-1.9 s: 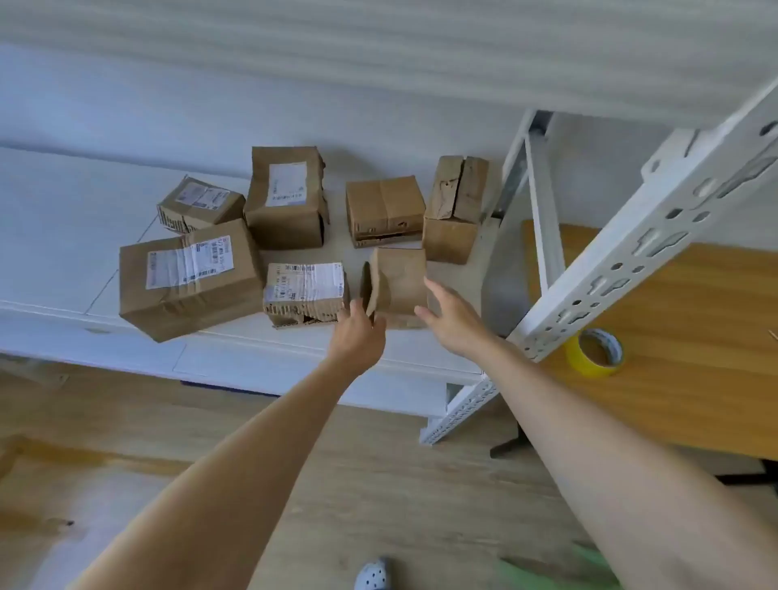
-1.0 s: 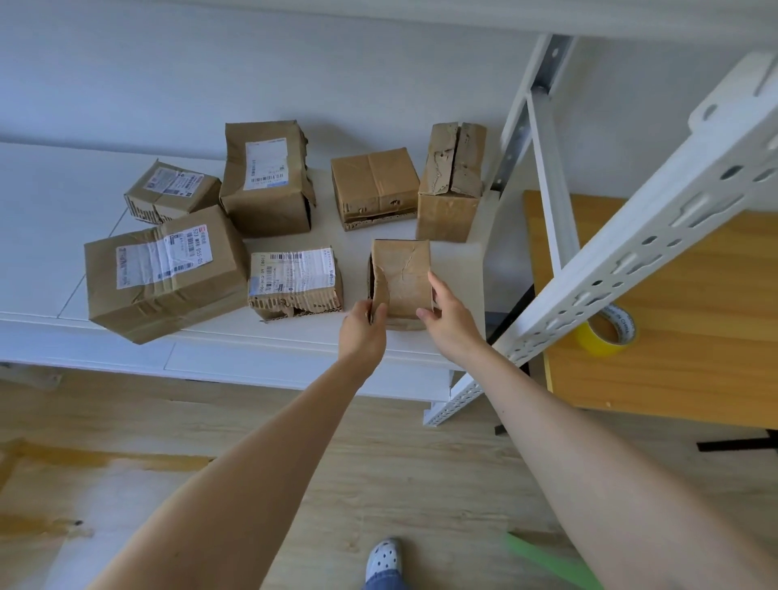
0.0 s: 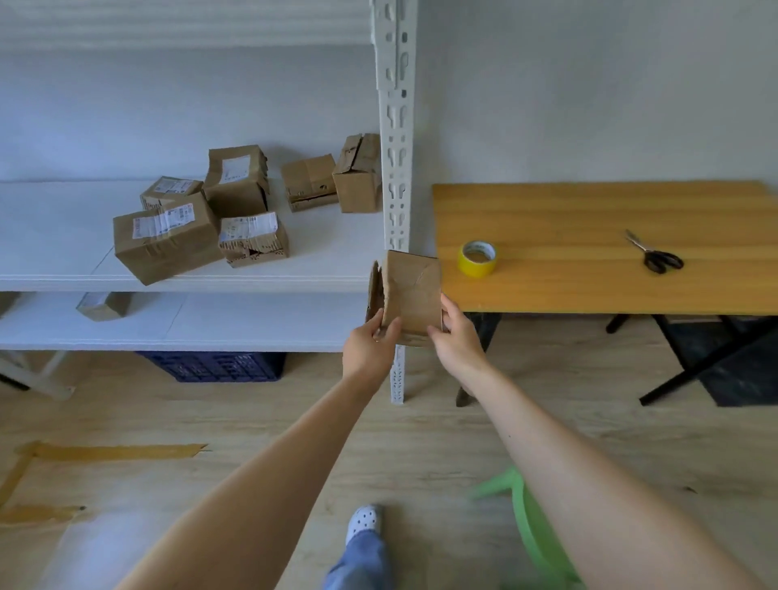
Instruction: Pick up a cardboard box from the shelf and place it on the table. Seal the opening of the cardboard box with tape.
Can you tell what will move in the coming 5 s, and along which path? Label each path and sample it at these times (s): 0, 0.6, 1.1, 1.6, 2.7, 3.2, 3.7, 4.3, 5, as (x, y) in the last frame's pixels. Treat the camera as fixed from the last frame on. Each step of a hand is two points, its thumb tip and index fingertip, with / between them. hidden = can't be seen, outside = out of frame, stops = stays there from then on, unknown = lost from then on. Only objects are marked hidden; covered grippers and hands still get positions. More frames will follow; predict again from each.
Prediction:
small plain cardboard box: (410, 296) (522, 231) (529, 179) (530, 171) (549, 173) (553, 163) (550, 153) (543, 154) (543, 154)
left hand: (397, 314)/(381, 303) (493, 251)/(483, 244) (501, 204)/(500, 202) (499, 197)/(502, 191) (509, 220)/(508, 209) (505, 228)/(506, 207) (503, 216)/(510, 193) (494, 224)/(491, 206) (489, 271)/(481, 218)
right hand: (429, 326)/(440, 291) (520, 265)/(538, 242) (527, 216)/(544, 205) (535, 210)/(557, 190) (554, 227)/(547, 221) (532, 215)/(527, 195) (531, 221)/(530, 197) (526, 237)/(516, 215) (492, 242)/(490, 245)

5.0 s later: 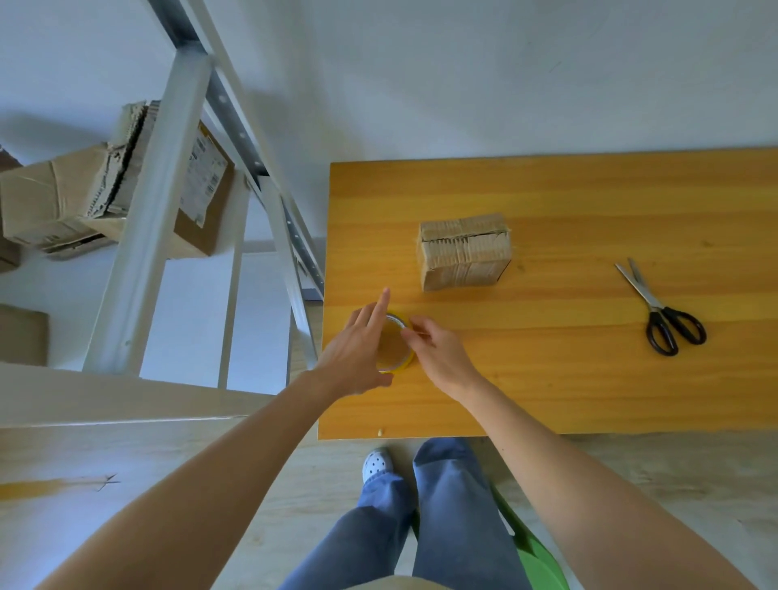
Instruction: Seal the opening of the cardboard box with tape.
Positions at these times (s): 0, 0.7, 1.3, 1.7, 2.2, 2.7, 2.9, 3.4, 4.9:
yellow roll of packing tape: (388, 342) (405, 307) (410, 281) (419, 265) (421, 270) (421, 259) (421, 250) (420, 232) (413, 224)
left hand: (395, 380)/(385, 283) (410, 343)/(406, 269) (411, 300)/(403, 235) (426, 297)/(394, 261) (421, 293)/(407, 288) (420, 286)/(424, 275) (420, 288)/(423, 267) (421, 276)/(424, 261) (418, 269)/(420, 249)
right hand: (403, 327)/(406, 315) (422, 285)/(420, 273) (421, 300)/(417, 251) (434, 255)/(440, 221) (430, 235)/(438, 247) (428, 251)/(441, 223) (427, 238)/(425, 227) (413, 258)/(415, 232) (421, 238)/(424, 239)

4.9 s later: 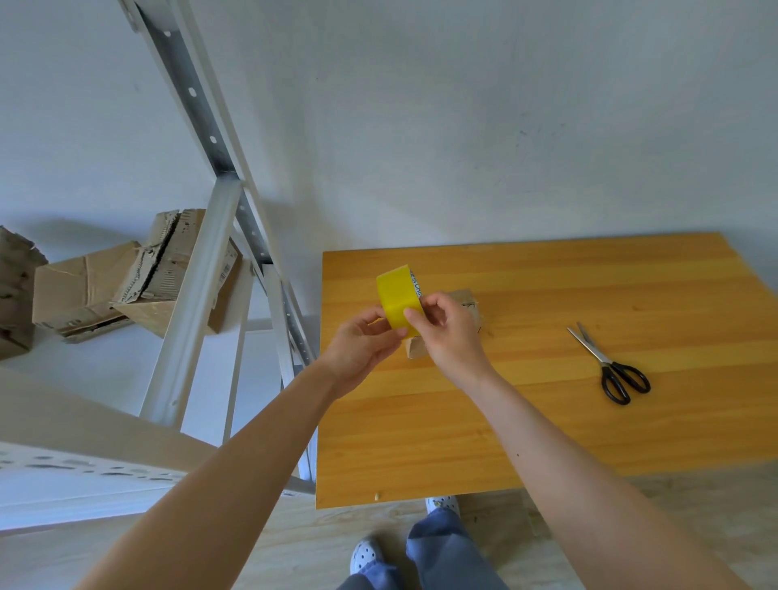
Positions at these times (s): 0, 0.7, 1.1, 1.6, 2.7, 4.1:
yellow roll of packing tape: (401, 299) (402, 321) (412, 323) (412, 322) (387, 351) (414, 334)
left hand: (407, 335)/(408, 318) (377, 302)/(398, 311) (395, 312)/(405, 315) (384, 348)/(402, 321) (382, 304)/(389, 309) (416, 334)/(417, 331)
right hand: (408, 310)/(410, 310) (402, 339)/(401, 320) (416, 310)/(403, 304) (411, 326)/(403, 300) (422, 320)/(403, 311) (451, 314)/(448, 318)

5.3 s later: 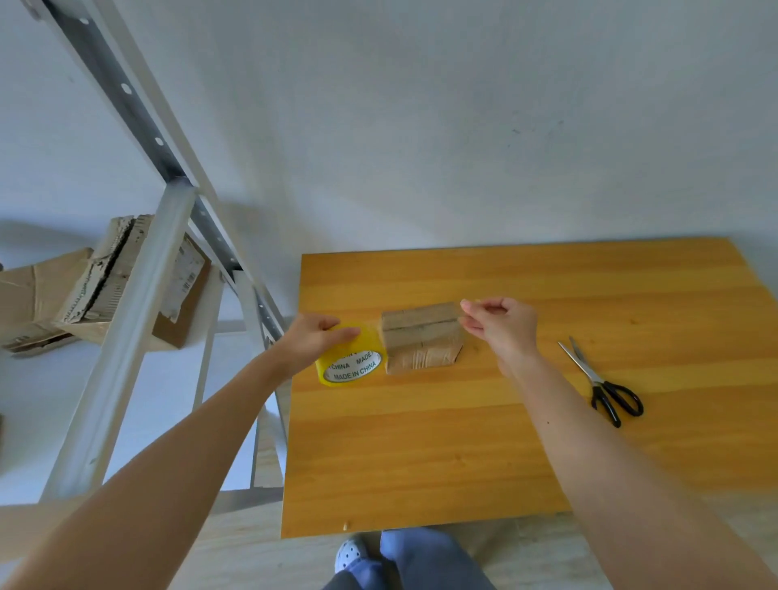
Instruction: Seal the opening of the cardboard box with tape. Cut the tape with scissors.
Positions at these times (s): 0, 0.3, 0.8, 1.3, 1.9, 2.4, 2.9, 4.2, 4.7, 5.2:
small plain cardboard box: (422, 337) (422, 337) (422, 337) (422, 337) (422, 337) (432, 331) (430, 333) (466, 330) (456, 337) (456, 337)
yellow roll of packing tape: (349, 354) (339, 342) (344, 342) (345, 346) (348, 352) (364, 358) (367, 363) (385, 354) (375, 361) (375, 361)
left hand: (368, 329)/(334, 341) (372, 318)/(329, 328) (375, 315)/(338, 327) (375, 322)/(342, 338) (377, 327)/(347, 344) (391, 331)/(358, 344) (394, 331)/(363, 349) (405, 350)/(401, 346) stops
right hand: (464, 304)/(474, 306) (483, 296)/(495, 299) (478, 307)/(492, 308) (473, 320)/(483, 321) (452, 330)/(464, 332) (454, 314)/(465, 305) (428, 325)/(462, 281) (420, 344)/(425, 308) (584, 395)/(600, 366) (602, 407)/(619, 398)

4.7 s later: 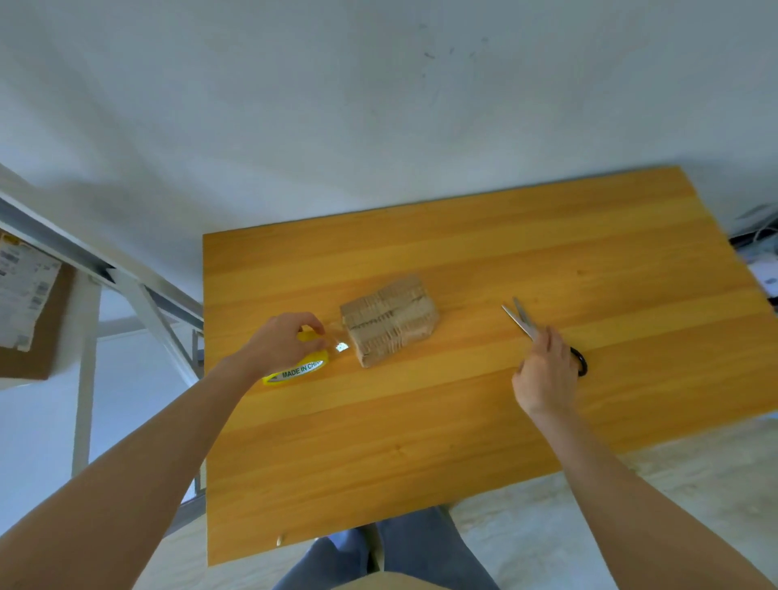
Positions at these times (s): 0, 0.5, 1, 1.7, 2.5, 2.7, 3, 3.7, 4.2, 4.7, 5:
yellow roll of packing tape: (295, 359) (295, 359) (296, 360) (294, 359) (297, 367) (297, 362) (298, 347) (258, 362) (259, 371) (266, 373) (268, 376)
black-handled scissors: (543, 339) (543, 346) (534, 357) (390, 417) (357, 378) (358, 377) (357, 375) (363, 383) (366, 399) (368, 401) (381, 407)
left hand: (329, 337)/(325, 331) (327, 337)/(324, 331) (327, 338)/(324, 330) (326, 338)/(323, 331) (331, 343)/(324, 336) (330, 342)/(326, 334) (319, 343)/(321, 334) (291, 354)/(286, 352) (290, 381)/(293, 334) (306, 381)/(295, 351) (362, 346)/(357, 334)
right hand: (528, 364)/(545, 330) (548, 371)/(566, 359) (534, 376)/(558, 373) (371, 434)/(406, 438) (340, 388)/(369, 409) (343, 385)/(374, 407) (340, 384)/(371, 409) (341, 398)/(382, 406) (353, 422)/(395, 396) (378, 404)/(385, 377) (380, 408)/(388, 392)

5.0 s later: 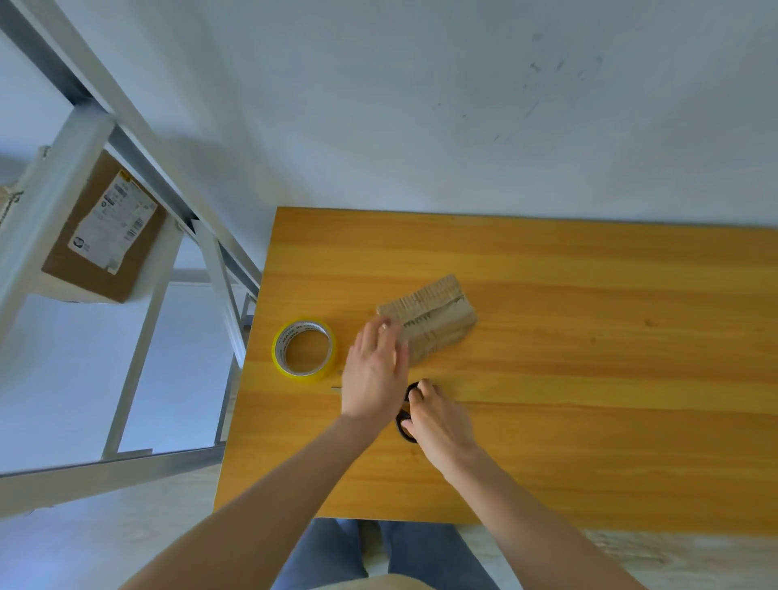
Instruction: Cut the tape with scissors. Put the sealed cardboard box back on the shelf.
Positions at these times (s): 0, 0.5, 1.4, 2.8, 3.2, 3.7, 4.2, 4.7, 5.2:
yellow roll of packing tape: (305, 349) (305, 349) (305, 349) (305, 349) (305, 349) (305, 349) (305, 349) (311, 320) (323, 304)
left hand: (401, 341)/(398, 328) (408, 324)/(412, 313) (391, 339)/(405, 297) (387, 287)/(380, 278) (399, 287)/(387, 254) (415, 306)/(415, 269) (314, 385)/(306, 371) (312, 339)/(319, 331) (327, 316)/(323, 325)
right hand: (404, 408)/(414, 395) (431, 332)/(432, 303) (435, 333)/(436, 304) (467, 288)/(463, 291) (455, 281)/(467, 255) (423, 296)/(429, 267) (365, 357)/(359, 344) (333, 330)/(345, 294) (351, 306)/(348, 295)

